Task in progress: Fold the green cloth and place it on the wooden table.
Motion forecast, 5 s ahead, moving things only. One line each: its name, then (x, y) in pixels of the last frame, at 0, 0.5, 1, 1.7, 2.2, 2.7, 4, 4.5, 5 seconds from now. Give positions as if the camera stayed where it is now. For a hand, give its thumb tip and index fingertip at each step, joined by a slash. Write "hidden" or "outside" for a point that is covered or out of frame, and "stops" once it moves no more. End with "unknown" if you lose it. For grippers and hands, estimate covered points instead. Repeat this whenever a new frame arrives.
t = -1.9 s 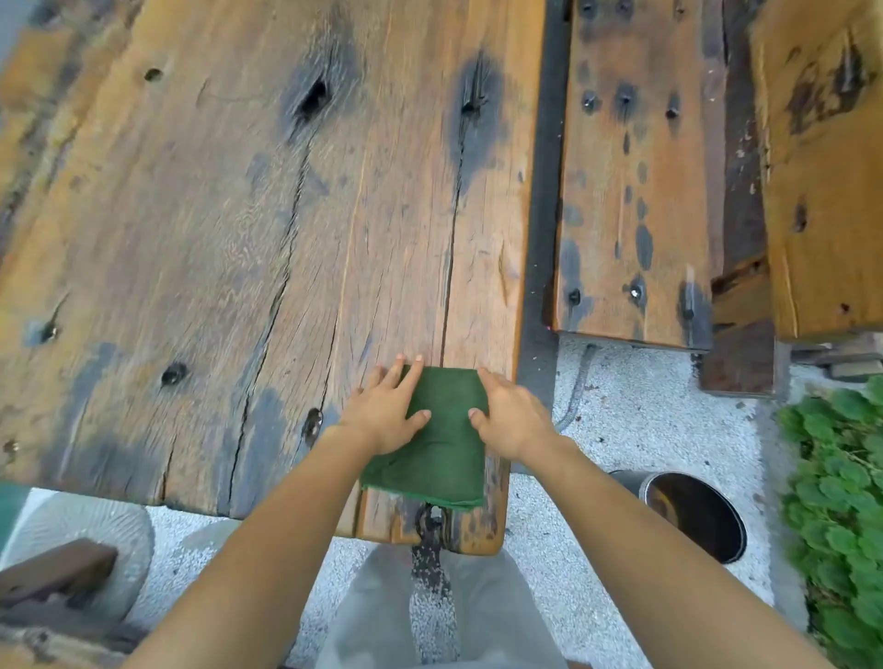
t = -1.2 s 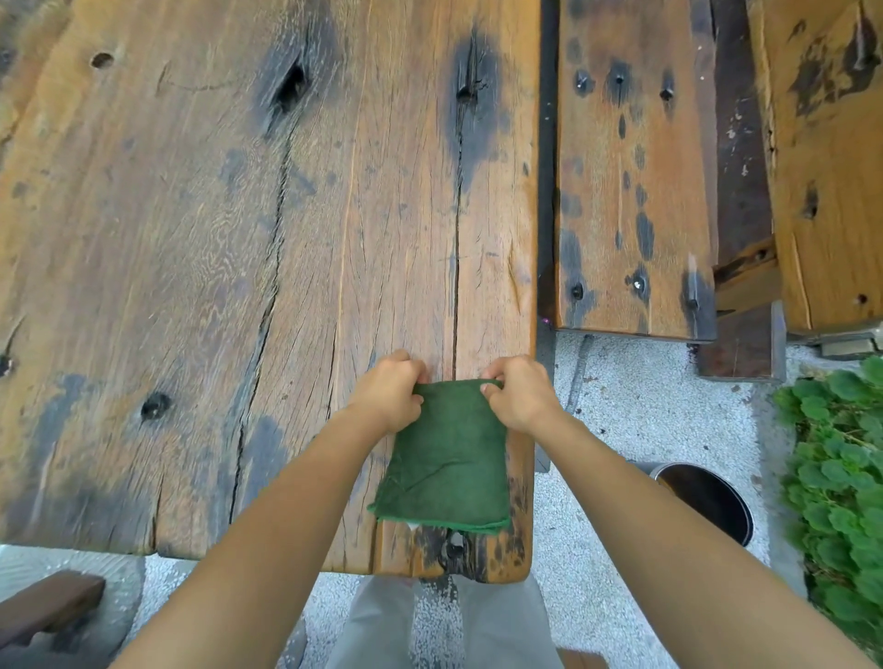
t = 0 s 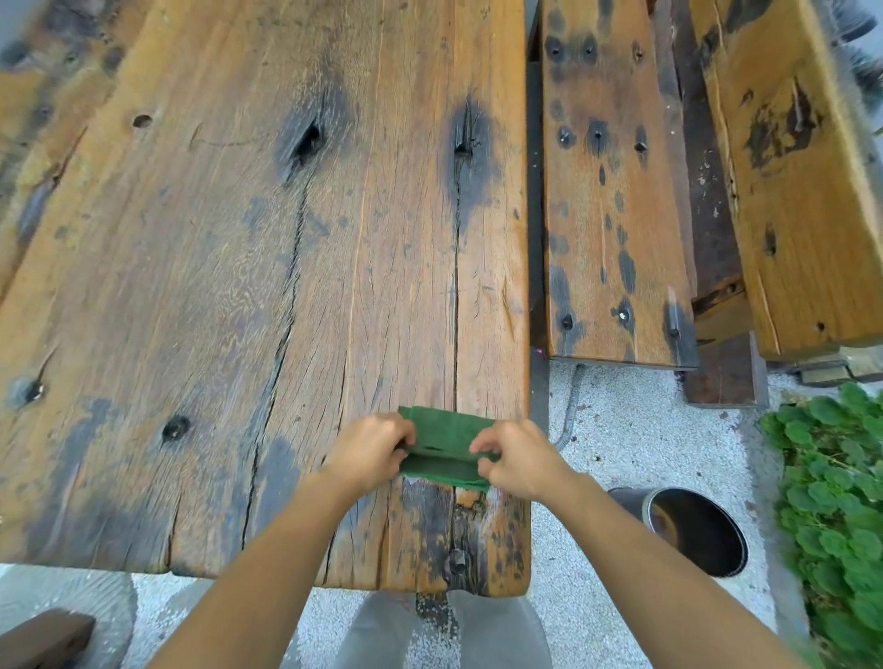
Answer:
green cloth: (444, 447) (444, 451) (415, 441) (452, 441) (448, 437) (445, 449) (438, 467) (459, 425) (528, 461)
left hand: (398, 446)/(407, 441) (425, 455)/(406, 460) (482, 443)/(487, 424) (453, 387)/(446, 377) (438, 411)/(434, 382) (431, 425)/(435, 410) (424, 461)/(421, 426) (449, 418)/(444, 396) (523, 440)/(529, 424)
right hand: (483, 461)/(471, 448) (472, 454)/(474, 457) (466, 478)/(493, 464) (485, 396)/(477, 390) (468, 415)/(465, 381) (462, 431)/(457, 414) (444, 466)/(463, 446) (466, 427)/(466, 418) (547, 454)/(533, 436)

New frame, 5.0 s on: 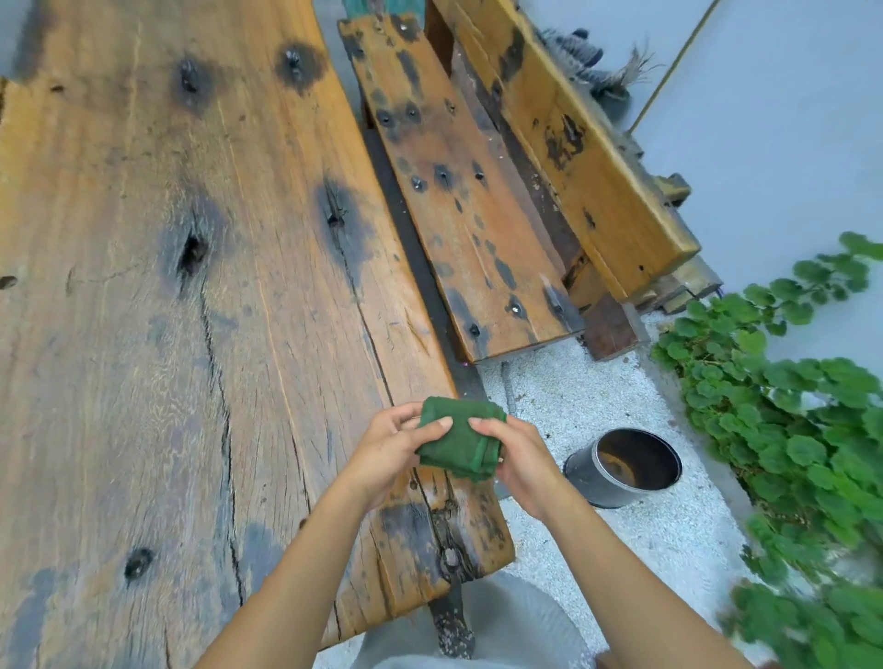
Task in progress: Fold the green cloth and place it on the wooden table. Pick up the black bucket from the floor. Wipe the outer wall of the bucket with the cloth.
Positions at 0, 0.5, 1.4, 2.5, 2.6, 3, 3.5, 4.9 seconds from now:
green cloth: (461, 437) (602, 467) (822, 526) (677, 524) (672, 523) (659, 517) (663, 487) (665, 418)
black bucket with silver rim: (624, 466) (624, 466) (624, 466) (624, 466) (624, 466) (629, 460) (625, 445) (620, 436)
left hand: (450, 422)/(452, 410) (603, 449)/(601, 433) (816, 510)/(800, 492) (649, 489)/(649, 487) (645, 487)/(647, 482) (639, 491)/(631, 491) (651, 434)/(638, 436) (649, 398)/(646, 407)
right hand: (471, 424)/(459, 418) (606, 454)/(586, 435) (838, 521)/(805, 498) (684, 523)/(677, 517) (678, 522)/(673, 517) (664, 515)/(660, 509) (669, 487)/(665, 480) (671, 435)/(666, 408)

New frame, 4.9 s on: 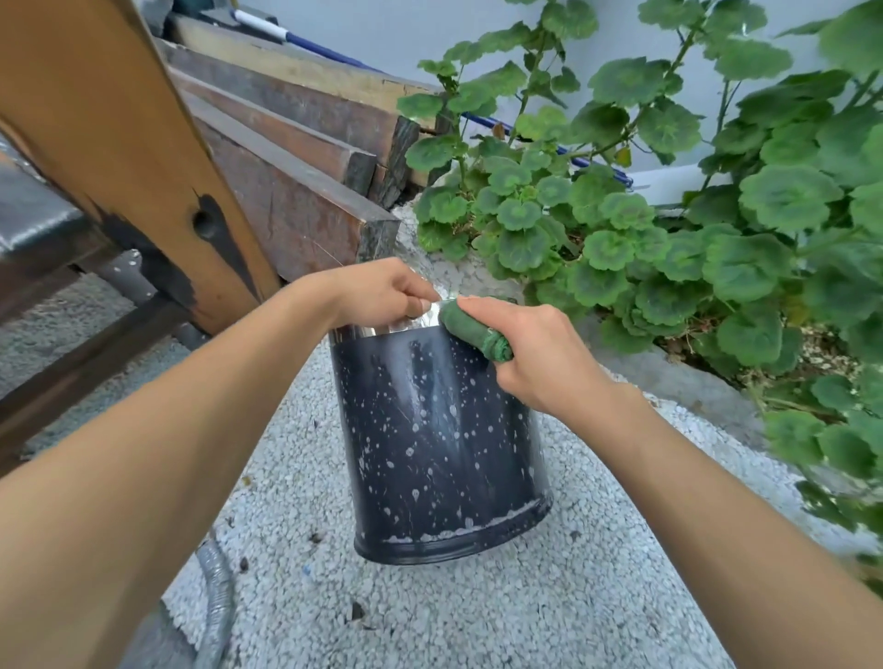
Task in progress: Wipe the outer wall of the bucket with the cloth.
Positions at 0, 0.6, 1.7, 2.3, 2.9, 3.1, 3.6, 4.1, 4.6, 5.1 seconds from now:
green cloth: (476, 328) (491, 430) (512, 409) (436, 325) (440, 377) (451, 412) (489, 517) (490, 519) (489, 366) (477, 371)
black bucket with silver rim: (439, 435) (427, 423) (428, 429) (426, 441) (421, 436) (420, 432) (419, 428) (412, 426) (432, 447) (441, 444)
left hand: (418, 308)/(422, 333) (406, 302)/(422, 315) (414, 308)/(425, 309) (401, 314)/(435, 327) (397, 310)/(431, 306) (394, 306)/(428, 302) (386, 306)/(407, 313) (354, 317)/(353, 334) (431, 321)/(422, 342) (440, 312)/(418, 332)
right hand: (516, 359)/(462, 303) (543, 468)/(479, 405) (523, 429)/(496, 378) (481, 352)/(424, 307) (490, 412)/(427, 361) (503, 448)/(437, 395) (557, 583)/(479, 507) (549, 574)/(476, 502) (517, 396)/(473, 343) (525, 413)/(467, 349)

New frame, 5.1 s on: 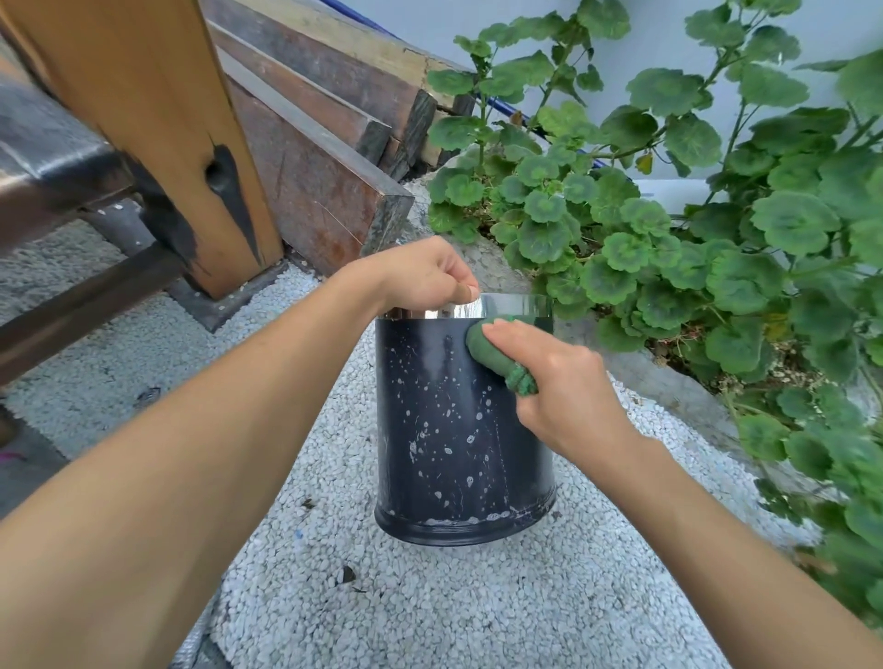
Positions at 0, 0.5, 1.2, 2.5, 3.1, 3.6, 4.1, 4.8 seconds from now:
green cloth: (499, 355) (501, 480) (505, 464) (460, 489) (464, 514) (488, 544) (532, 331) (493, 432)
black bucket with silver rim: (462, 421) (462, 412) (463, 420) (455, 409) (441, 401) (432, 421) (445, 428) (442, 418)
left hand: (468, 294)/(448, 312) (464, 290)/(463, 305) (477, 300)/(482, 307) (458, 287)/(458, 296) (390, 290)/(385, 315) (451, 294)/(405, 295) (503, 281)/(505, 317) (472, 285)/(460, 297)
right hand: (541, 398)/(493, 332) (548, 532)/(489, 460) (531, 513)/(494, 442) (510, 570)/(456, 493) (517, 614)/(458, 525) (543, 605)/(473, 529) (550, 367)/(527, 300) (529, 481)/(489, 408)

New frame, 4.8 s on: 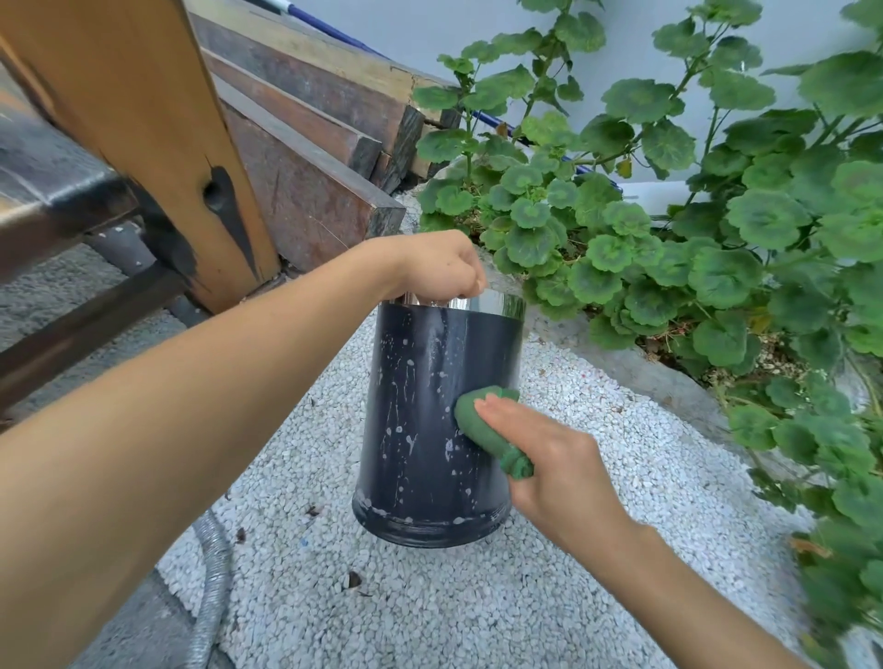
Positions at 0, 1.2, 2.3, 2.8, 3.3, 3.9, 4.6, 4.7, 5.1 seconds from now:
green cloth: (488, 430) (541, 331) (527, 378) (486, 311) (473, 338) (468, 526) (528, 356) (523, 358) (537, 364)
black bucket with silver rim: (439, 418) (442, 429) (444, 425) (444, 425) (444, 421) (442, 416) (443, 436) (441, 438) (441, 446)
left hand: (463, 289)/(451, 301) (472, 296)/(477, 308) (477, 292)/(473, 290) (457, 284)/(464, 283) (467, 285)/(475, 297) (463, 286)/(465, 295) (487, 307)/(501, 321) (483, 313)/(497, 327) (470, 319)/(430, 340)
right hand: (525, 477)/(484, 407) (534, 344)/(533, 303) (518, 401)/(510, 344) (508, 333)/(479, 284) (500, 363)/(463, 316) (487, 569)/(447, 511) (523, 353)/(498, 337) (518, 351)/(497, 343) (531, 360)/(507, 355)

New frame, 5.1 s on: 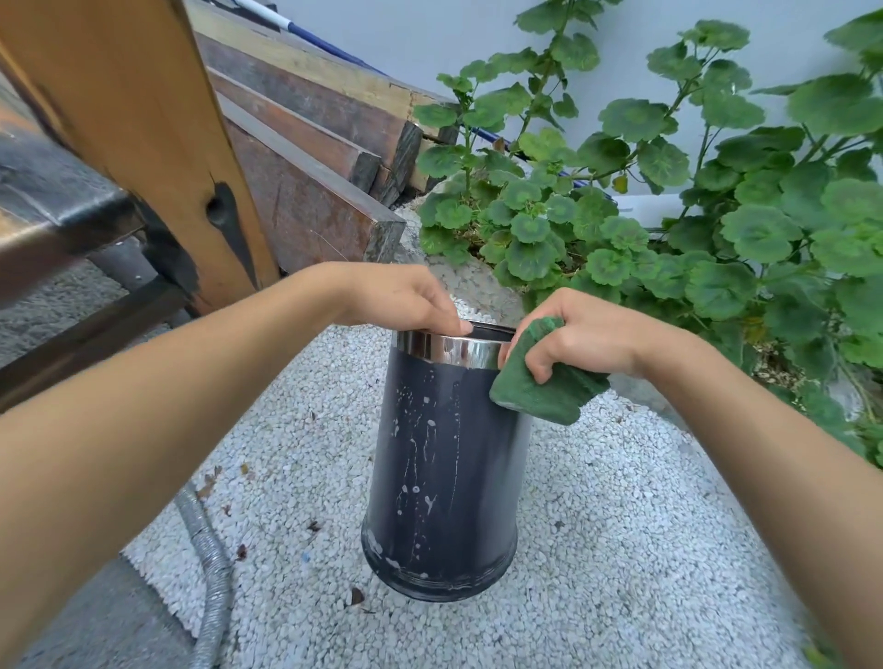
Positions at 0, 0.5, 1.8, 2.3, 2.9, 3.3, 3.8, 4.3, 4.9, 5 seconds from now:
green cloth: (541, 378) (568, 353) (490, 477) (502, 436) (473, 321) (475, 417) (488, 516) (438, 325) (434, 381) (434, 410)
black bucket with silver rim: (447, 461) (436, 430) (438, 392) (440, 399) (440, 407) (439, 402) (448, 406) (433, 425) stops
left hand: (474, 334)/(435, 355) (499, 298)/(449, 298) (486, 267)/(448, 267) (493, 276)/(455, 275) (486, 276)/(475, 279) (492, 272)/(471, 278) (495, 276)/(472, 275) (501, 234)/(487, 277) (501, 240)/(492, 306) (502, 242)/(493, 304)
right hand: (536, 375)/(511, 369) (570, 349)/(537, 344) (501, 525)/(482, 454) (503, 474)/(505, 407) (506, 365)/(476, 302) (510, 463)/(474, 403) (513, 566)/(479, 500) (477, 352)/(449, 309) (466, 423)/(443, 366) (460, 461)/(441, 398)

